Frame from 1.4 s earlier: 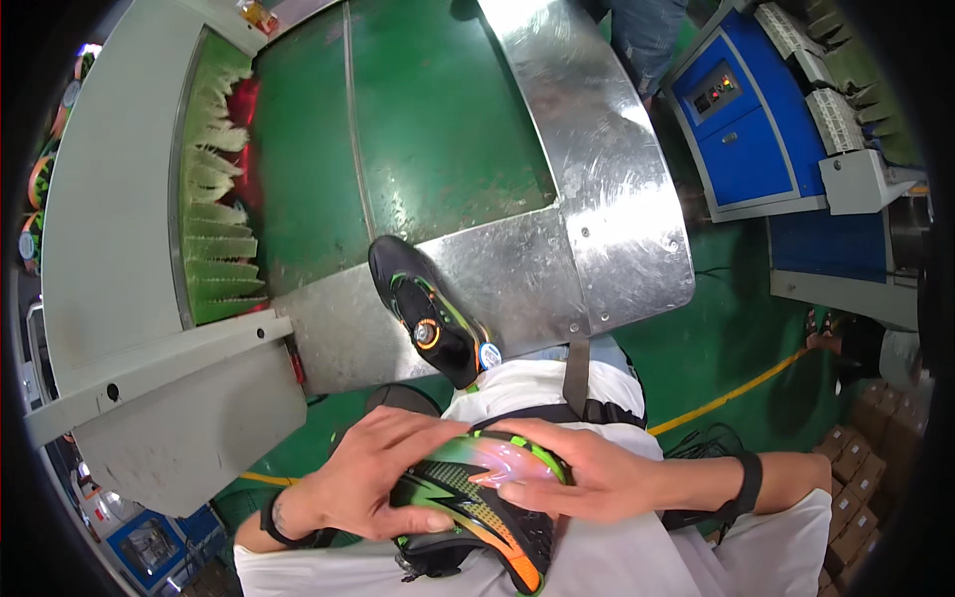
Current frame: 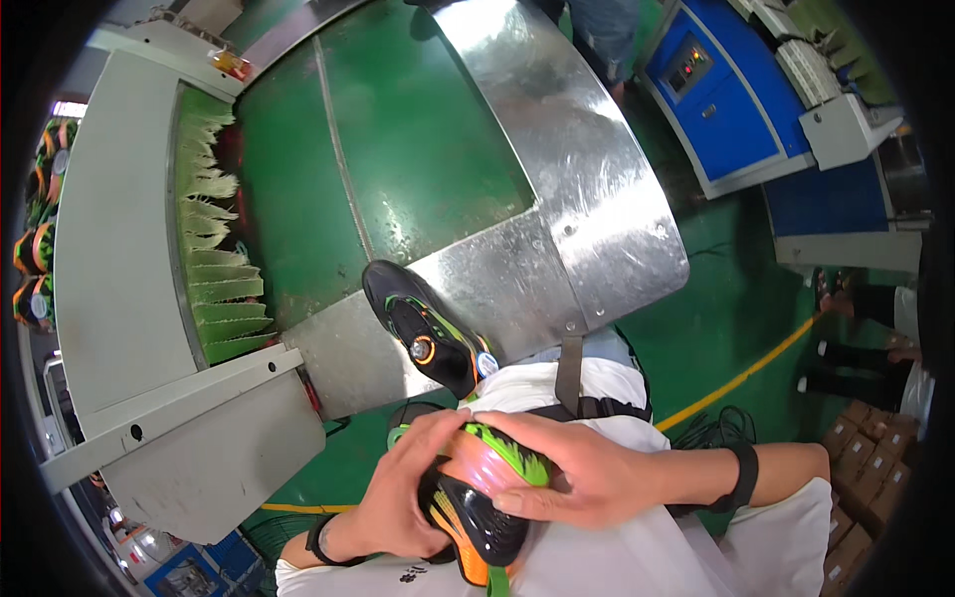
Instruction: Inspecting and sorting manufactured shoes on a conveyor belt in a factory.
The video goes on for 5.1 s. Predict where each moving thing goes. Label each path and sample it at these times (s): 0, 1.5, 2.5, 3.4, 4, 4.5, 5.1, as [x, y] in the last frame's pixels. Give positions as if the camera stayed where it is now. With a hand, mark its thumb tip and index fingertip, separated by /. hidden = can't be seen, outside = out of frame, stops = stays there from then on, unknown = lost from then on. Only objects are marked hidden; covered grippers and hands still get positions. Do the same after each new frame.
black sneaker with green and orange accents: [480, 493] [405, 417] [376, 422] [376, 394] [376, 404] [354, 412] [349, 386]
left hand: [477, 515]/[467, 410] [407, 354]/[403, 304] [397, 364]/[399, 302] [386, 388]/[386, 321] [371, 382]/[372, 309] [292, 440]/[243, 451] [310, 370]/[295, 372]
right hand: [507, 502]/[482, 413] [427, 418]/[359, 314] [399, 408]/[352, 305] [355, 306]/[332, 250] [388, 375]/[349, 283] [364, 385]/[335, 306] [351, 349]/[331, 281]

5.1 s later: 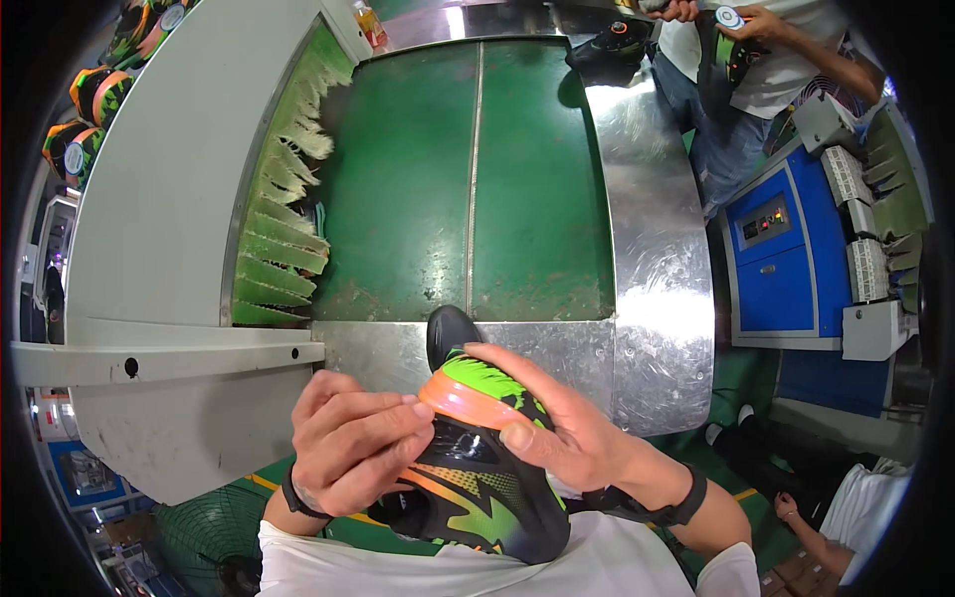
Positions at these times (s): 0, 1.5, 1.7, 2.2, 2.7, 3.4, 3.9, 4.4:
black sneaker with green and orange accents: [477, 466] [507, 513] [515, 499] [606, 397] [519, 358] [517, 350] [651, 428] [768, 486]
black sneaker with green and orange accents: [451, 334] [451, 334] [451, 334] [451, 334] [451, 334] [460, 373] [616, 463] [760, 504]
left hand: [429, 432]/[419, 435] [451, 514]/[443, 515] [479, 483]/[426, 367] [581, 422]/[566, 345] [462, 429]/[436, 399] [473, 420]/[472, 393] [552, 482]/[560, 471] [587, 499]/[588, 482]
right hand: [500, 437]/[476, 349] [511, 491]/[496, 394] [565, 475]/[548, 362] [622, 448]/[688, 375] [548, 438]/[559, 389] [486, 414]/[496, 408] [628, 486]/[635, 470] [752, 505]/[750, 498]

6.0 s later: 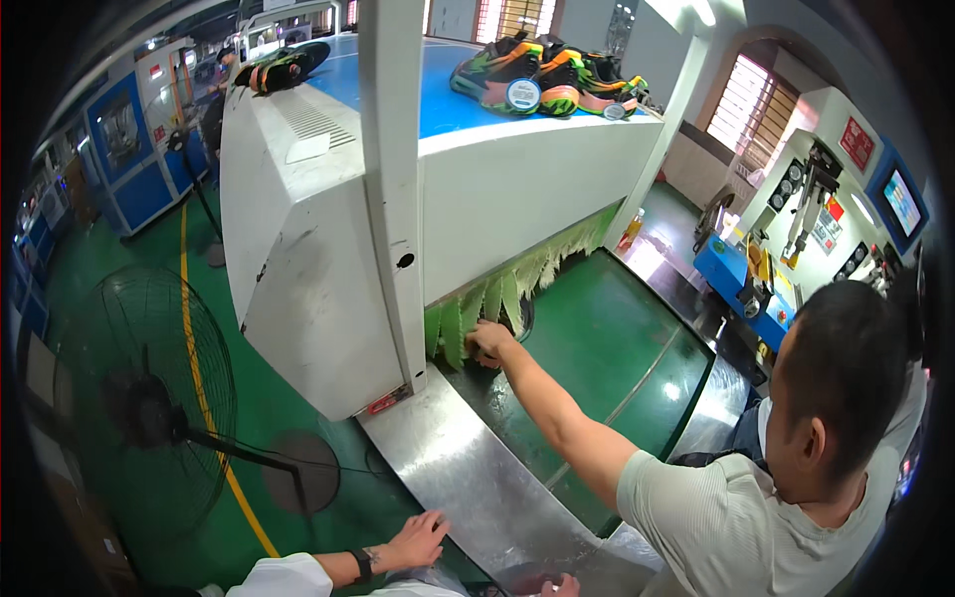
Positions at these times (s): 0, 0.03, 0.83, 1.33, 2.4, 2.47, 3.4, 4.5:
left hand: [444, 552]/[447, 527] [446, 549]/[449, 522] [449, 541]/[456, 507] [490, 374]/[488, 360] [441, 304]/[434, 300] [453, 309]/[446, 304] [511, 577]/[500, 576] [491, 551]/[498, 520]
right hand: [537, 585]/[550, 576] [539, 582]/[555, 573] [535, 580]/[561, 563] [538, 576]/[570, 564] [525, 573]/[569, 579] [525, 570]/[572, 576] [560, 590]/[570, 577] [533, 557]/[548, 523]

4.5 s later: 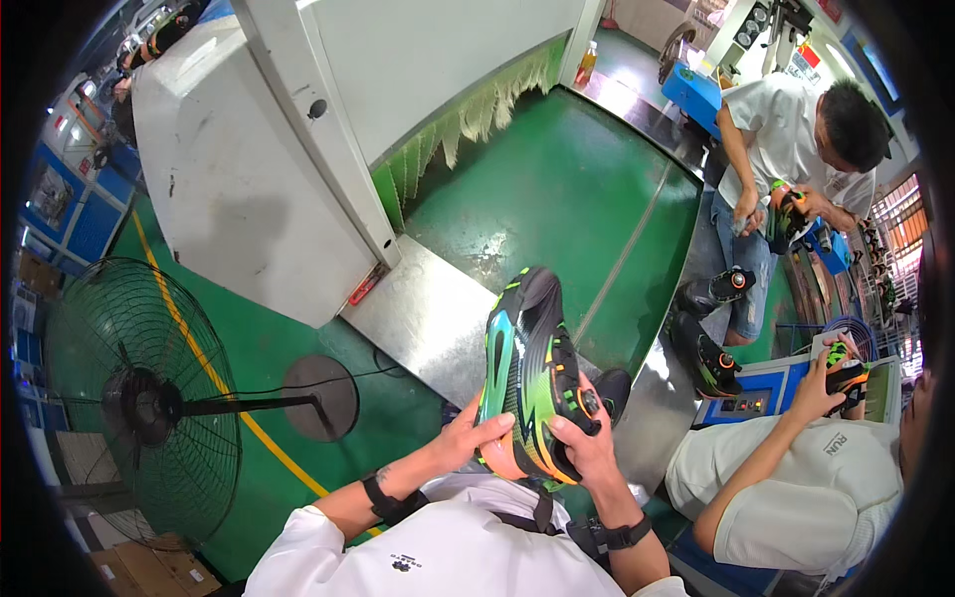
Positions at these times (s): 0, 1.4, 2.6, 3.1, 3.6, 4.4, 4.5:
black sneaker with green and orange accents: [533, 381] [547, 425] [557, 423] [557, 415] [571, 401] [609, 390] [607, 388]
left hand: [508, 421]/[509, 383] [514, 443]/[525, 368] [524, 413]/[523, 377] [533, 426]/[532, 359] [553, 386]/[548, 349] [558, 464]/[546, 384] [556, 465]/[540, 385]
right hand: [556, 419]/[564, 376] [527, 551]/[530, 519] [545, 526]/[534, 505] [538, 527]/[533, 508] [540, 519]/[542, 501] [567, 518]/[563, 502] [564, 522]/[561, 503]

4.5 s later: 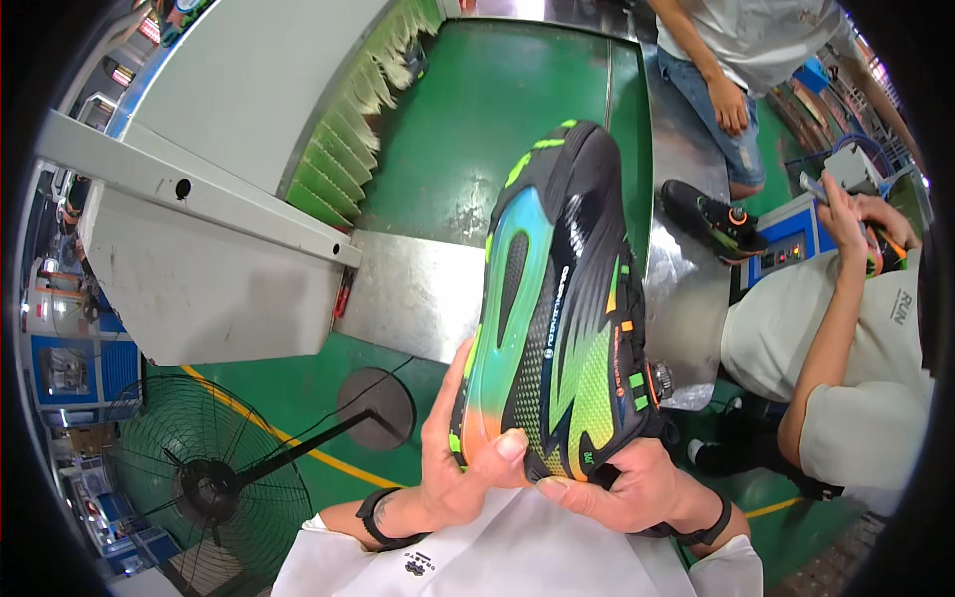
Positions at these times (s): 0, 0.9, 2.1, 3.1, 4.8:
black sneaker with green and orange accents: [555, 313] [584, 326] [605, 298] [609, 330] [566, 339]
left hand: [512, 429]/[480, 336] [538, 390]/[506, 326] [538, 405]/[479, 313] [552, 420]/[484, 310] [553, 324]/[517, 270]
right hand: [552, 489]/[543, 467] [556, 450]/[552, 438] [580, 419]/[570, 408] [573, 453]/[593, 403] [577, 380]/[561, 341]

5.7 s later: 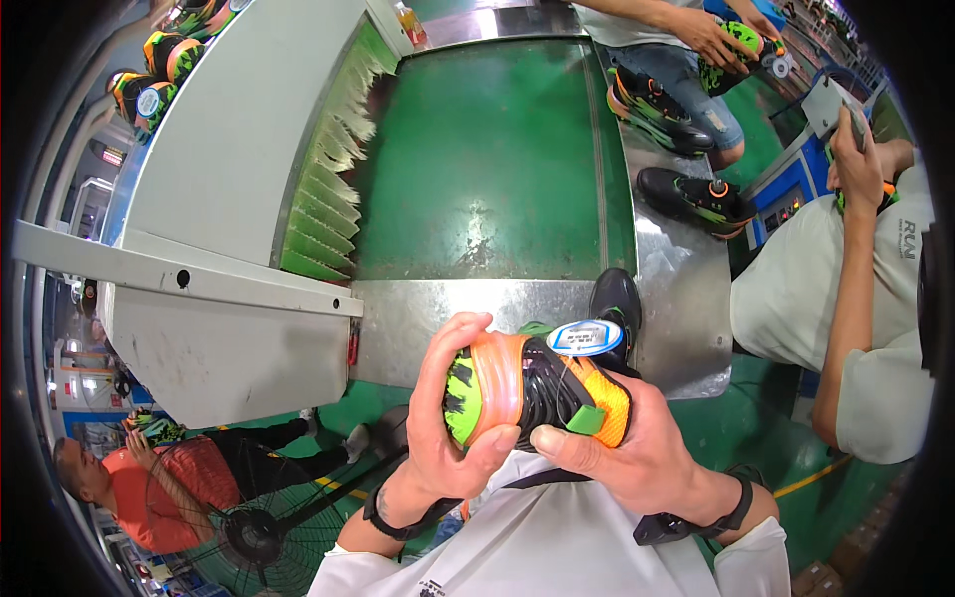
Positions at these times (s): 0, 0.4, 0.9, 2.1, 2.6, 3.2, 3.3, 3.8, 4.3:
black sneaker with green and orange accents: [530, 391] [548, 376] [571, 402] [454, 489] [493, 495] [462, 422] [511, 372] [510, 344] [479, 319]
black sneaker with green and orange accents: [615, 313] [615, 313] [615, 313] [615, 313] [615, 313] [615, 313] [611, 321] [602, 340] [623, 355]
left hand: [513, 429]/[472, 325] [534, 401]/[497, 320] [517, 422]/[476, 333] [483, 519]/[445, 412] [476, 532]/[443, 425] [528, 526]/[470, 461] [505, 489]/[474, 405] [517, 402]/[497, 371] [540, 369]/[519, 330]
right hand: [540, 442]/[532, 390] [559, 400]/[547, 377] [577, 397]/[559, 401] [515, 500]/[517, 457] [512, 519]/[516, 482] [562, 540]/[541, 498] [553, 491]/[541, 464] [584, 384]/[611, 350] [642, 397]/[648, 333]

